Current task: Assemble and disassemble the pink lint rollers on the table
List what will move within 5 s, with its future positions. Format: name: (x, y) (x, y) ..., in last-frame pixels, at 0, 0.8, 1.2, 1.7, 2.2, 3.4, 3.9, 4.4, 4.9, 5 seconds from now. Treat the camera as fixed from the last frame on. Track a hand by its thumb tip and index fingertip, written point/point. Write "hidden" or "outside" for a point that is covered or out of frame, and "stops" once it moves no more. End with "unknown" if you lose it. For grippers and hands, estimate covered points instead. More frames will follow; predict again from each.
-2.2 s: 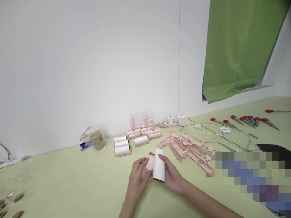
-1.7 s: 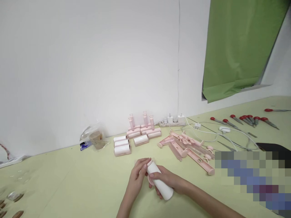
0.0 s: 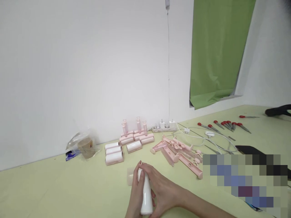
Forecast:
white lint roll: (145, 193) (142, 190) (145, 191) (147, 191) (161, 212) (163, 175) (151, 189) (159, 189) stops
pink roller frame: (190, 165) (191, 167) (152, 190) (153, 193) outside (169, 170) (152, 182) (157, 181) stops
clear pink roller cover: (131, 176) (131, 176) (131, 176) (131, 176) (131, 176) (131, 176) (151, 193) (157, 197) stops
translucent pink handle tube: (158, 147) (158, 147) (158, 147) (158, 147) (158, 147) (158, 147) (158, 147) (156, 148) (159, 172) (158, 171)
round pink end cap: (146, 213) (147, 207) (150, 208) (152, 214) hidden hidden hidden hidden hidden hidden
left hand: (144, 169)/(140, 162) (137, 171)/(140, 174) (139, 173)/(144, 175) (153, 179)/(143, 169) outside/(170, 197) (138, 183)/(128, 165) (153, 196)/(146, 178) stops
right hand: outside/(139, 166) (182, 158)/(180, 156) (151, 176)/(148, 178) (154, 178)/(151, 180) (174, 208)/(174, 208) (160, 162)/(157, 157) (151, 183)/(146, 174) (161, 148)/(159, 144) (163, 176)/(159, 171) (160, 179)/(159, 173)

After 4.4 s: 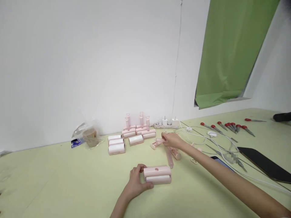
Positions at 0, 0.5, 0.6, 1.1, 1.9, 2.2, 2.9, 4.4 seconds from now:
white lint roll: (158, 179) (158, 180) (158, 180) (160, 181) (162, 191) (153, 190) (155, 191) (157, 193)
pink roller frame: (157, 171) (157, 172) (157, 172) (156, 175) (160, 184) (153, 182) (156, 183) (158, 186)
clear pink roller cover: (158, 182) (159, 182) (159, 182) (163, 184) (163, 195) (156, 193) (155, 196) (158, 196)
translucent pink handle tube: (157, 143) (160, 164) (158, 163) (158, 166) (161, 170) (151, 171) (151, 171) (153, 175)
pink heart-loop handle cap: hidden hidden hidden hidden hidden hidden (159, 154) (151, 162)
left hand: (152, 187)/(147, 170) (152, 186)/(147, 170) (152, 185)/(147, 170) (157, 190)/(147, 181) (165, 193)/(158, 184) (144, 199)/(146, 177) (161, 168)/(157, 171) (153, 160)/(152, 166)
right hand: (162, 142)/(161, 139) (163, 168)/(160, 163) (160, 169)/(160, 164) (157, 170)/(159, 165) (155, 171)/(158, 166) (165, 142)/(165, 141) (160, 159)/(158, 154) (148, 168)/(138, 172)

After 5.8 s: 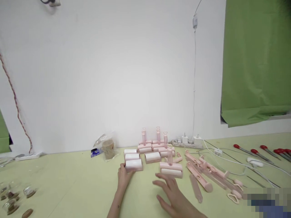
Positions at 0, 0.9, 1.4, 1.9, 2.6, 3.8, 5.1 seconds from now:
white lint roll: (134, 164) (189, 192) (191, 199) outside outside (165, 183) (169, 195)
clear pink roller cover: (134, 169) (161, 175) (161, 182) (161, 191) stops
round pink end cap: hidden (175, 189) (173, 192) (167, 190) (170, 192) (147, 180) hidden
round pink end cap: hidden (179, 201) (180, 210) outside hidden (184, 188) (169, 216)
left hand: (135, 170)/(127, 165) (156, 160)/(155, 162) (168, 192)/(167, 185) (162, 189)/(169, 189) (170, 196)/(174, 190) (150, 181)/(146, 175) (162, 177)/(166, 182)
right hand: (162, 194)/(155, 183) (184, 178)/(175, 181) (182, 183)/(171, 180) (174, 201)/outside (173, 207)/outside (186, 180)/(182, 172) (188, 183)/(180, 171)

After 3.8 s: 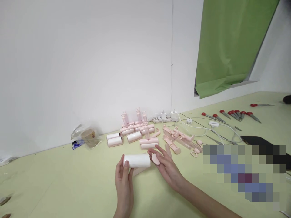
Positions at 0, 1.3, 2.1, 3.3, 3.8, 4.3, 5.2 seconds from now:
white lint roll: (137, 161) (141, 169) (140, 169) (153, 181) (153, 185) (158, 186) (149, 177)
pink roller frame: (172, 144) (172, 144) (174, 148) (163, 194) (162, 198) (164, 198) (156, 184)
round pink end cap: (156, 159) (143, 183) (143, 184) hidden hidden hidden hidden
left hand: (125, 161)/(123, 156) (138, 155)/(142, 157) (136, 155)/(141, 158) (166, 188)/(159, 162) (163, 203)/(161, 173) (166, 207)/(162, 175) (157, 185)/(153, 162)
right hand: (157, 153)/(156, 146) (159, 154)/(153, 146) (179, 158)/(181, 155) (168, 169)/(163, 166) (170, 179)/(165, 175) (175, 181)/(168, 179) (163, 168)/(156, 167)

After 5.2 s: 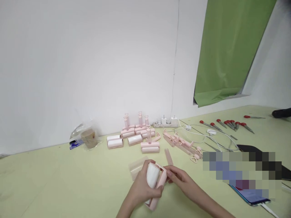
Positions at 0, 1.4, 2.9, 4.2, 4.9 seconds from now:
white lint roll: (152, 180) (145, 181) (153, 183) (156, 194) (155, 195)
clear pink roller cover: (138, 167) (145, 184) (154, 186) (156, 198) (155, 198)
pink roller frame: (159, 187) (144, 174) (151, 176) (153, 187) (156, 186)
translucent pink handle tube: (169, 157) (169, 157) (151, 165) (151, 171) (152, 171)
left hand: (160, 188)/(156, 164) (141, 185)/(139, 169) (146, 190)/(142, 178) (159, 183)/(145, 153) (158, 171)/(160, 173)
right hand: (166, 170)/(158, 170) (148, 172)/(143, 167) (153, 176)/(157, 169) (197, 157)/(190, 157) (198, 159)/(197, 164)

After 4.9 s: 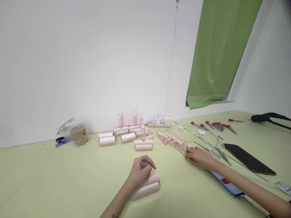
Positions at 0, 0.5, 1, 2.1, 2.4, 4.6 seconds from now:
white lint roll: (147, 190) (146, 189) (146, 189) (152, 196) (151, 192) hidden
clear pink roller cover: (147, 194) (146, 193) (146, 193) (152, 202) (151, 196) hidden
pink roller frame: (148, 181) (147, 180) (147, 181) (153, 186) (152, 182) (129, 176)
pink heart-loop handle cap: (188, 154) (145, 151) (143, 154) (147, 156) (145, 153) (143, 157)
left hand: (151, 167)/(153, 169) (151, 167)/(154, 168) (149, 171)/(154, 170) (133, 153)/(145, 172) (137, 153)/(143, 174) unknown
right hand: (189, 156)/(188, 161) (148, 147)/(148, 157) (143, 158)/(144, 162) (136, 156)/(135, 159) (135, 158)/(124, 159) (140, 175)/(139, 180)

